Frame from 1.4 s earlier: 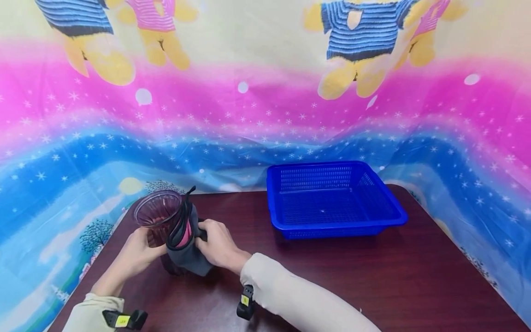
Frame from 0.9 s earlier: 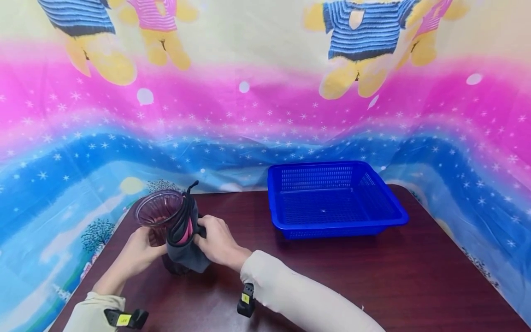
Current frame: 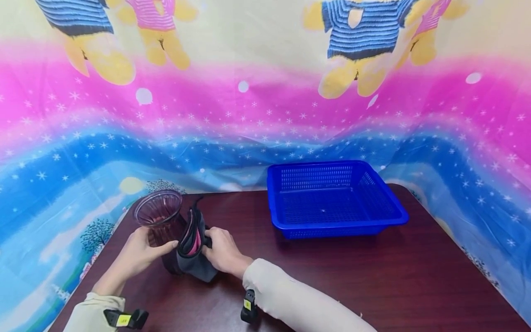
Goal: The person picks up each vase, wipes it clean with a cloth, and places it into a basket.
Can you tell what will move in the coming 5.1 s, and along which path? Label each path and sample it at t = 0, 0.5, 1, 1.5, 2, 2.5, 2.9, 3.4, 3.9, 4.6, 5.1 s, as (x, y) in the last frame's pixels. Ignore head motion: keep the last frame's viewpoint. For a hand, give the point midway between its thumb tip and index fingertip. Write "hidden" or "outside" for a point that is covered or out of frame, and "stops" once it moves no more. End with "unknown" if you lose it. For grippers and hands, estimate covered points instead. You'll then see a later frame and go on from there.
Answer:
gray and pink cloth: (194, 248) (199, 254) (200, 254) (195, 250) (185, 237) (185, 236) (190, 240) (197, 248) (203, 253) stops
right hand: (202, 244) (207, 250) (206, 250) (203, 246) (192, 231) (192, 229) (197, 234) (204, 243) (209, 250) stops

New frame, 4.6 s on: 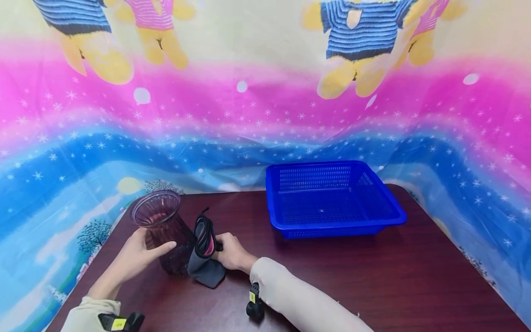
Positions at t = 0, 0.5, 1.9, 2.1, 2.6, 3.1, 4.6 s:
gray and pink cloth: (204, 255) (204, 254) (204, 254) (204, 254) (205, 253) (205, 254) (195, 246)
right hand: (209, 253) (209, 253) (209, 253) (209, 253) (209, 252) (209, 252) (205, 239)

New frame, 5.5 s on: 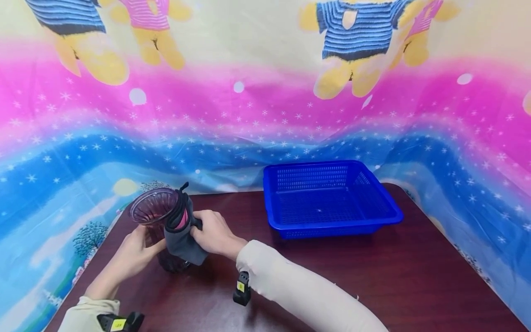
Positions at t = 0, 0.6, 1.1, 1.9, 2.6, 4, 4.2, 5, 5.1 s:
gray and pink cloth: (182, 231) (189, 244) (198, 254) (198, 254) (192, 247) (184, 237) (188, 239) (197, 252) (197, 252)
right hand: (190, 226) (197, 239) (208, 253) (207, 252) (202, 244) (192, 230) (194, 233) (204, 250) (204, 250)

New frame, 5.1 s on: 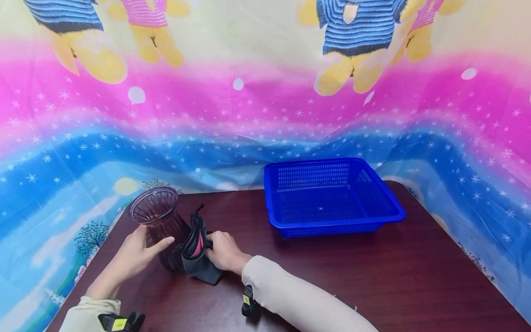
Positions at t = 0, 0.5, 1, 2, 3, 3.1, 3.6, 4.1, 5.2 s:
gray and pink cloth: (197, 251) (197, 251) (193, 248) (180, 233) (187, 239) (189, 240) (195, 248) (198, 251) (191, 246)
right hand: (205, 249) (204, 249) (202, 244) (188, 226) (194, 232) (195, 234) (202, 245) (204, 248) (201, 239)

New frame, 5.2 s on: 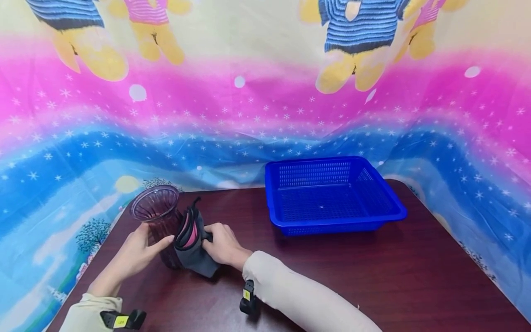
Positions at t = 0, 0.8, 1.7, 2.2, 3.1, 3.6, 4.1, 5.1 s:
gray and pink cloth: (192, 244) (182, 231) (187, 237) (193, 245) (197, 251) (196, 250) (188, 242) (181, 232)
right hand: (202, 237) (191, 225) (194, 229) (200, 239) (205, 248) (204, 243) (199, 236) (189, 224)

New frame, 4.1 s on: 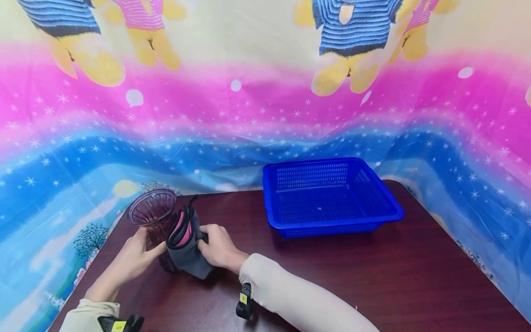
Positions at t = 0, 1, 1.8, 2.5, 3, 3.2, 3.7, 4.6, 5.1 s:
gray and pink cloth: (186, 245) (179, 235) (190, 248) (196, 254) (196, 254) (194, 253) (183, 241) (180, 234) (189, 242)
right hand: (197, 239) (187, 228) (197, 240) (204, 248) (203, 248) (201, 247) (192, 234) (186, 226) (193, 232)

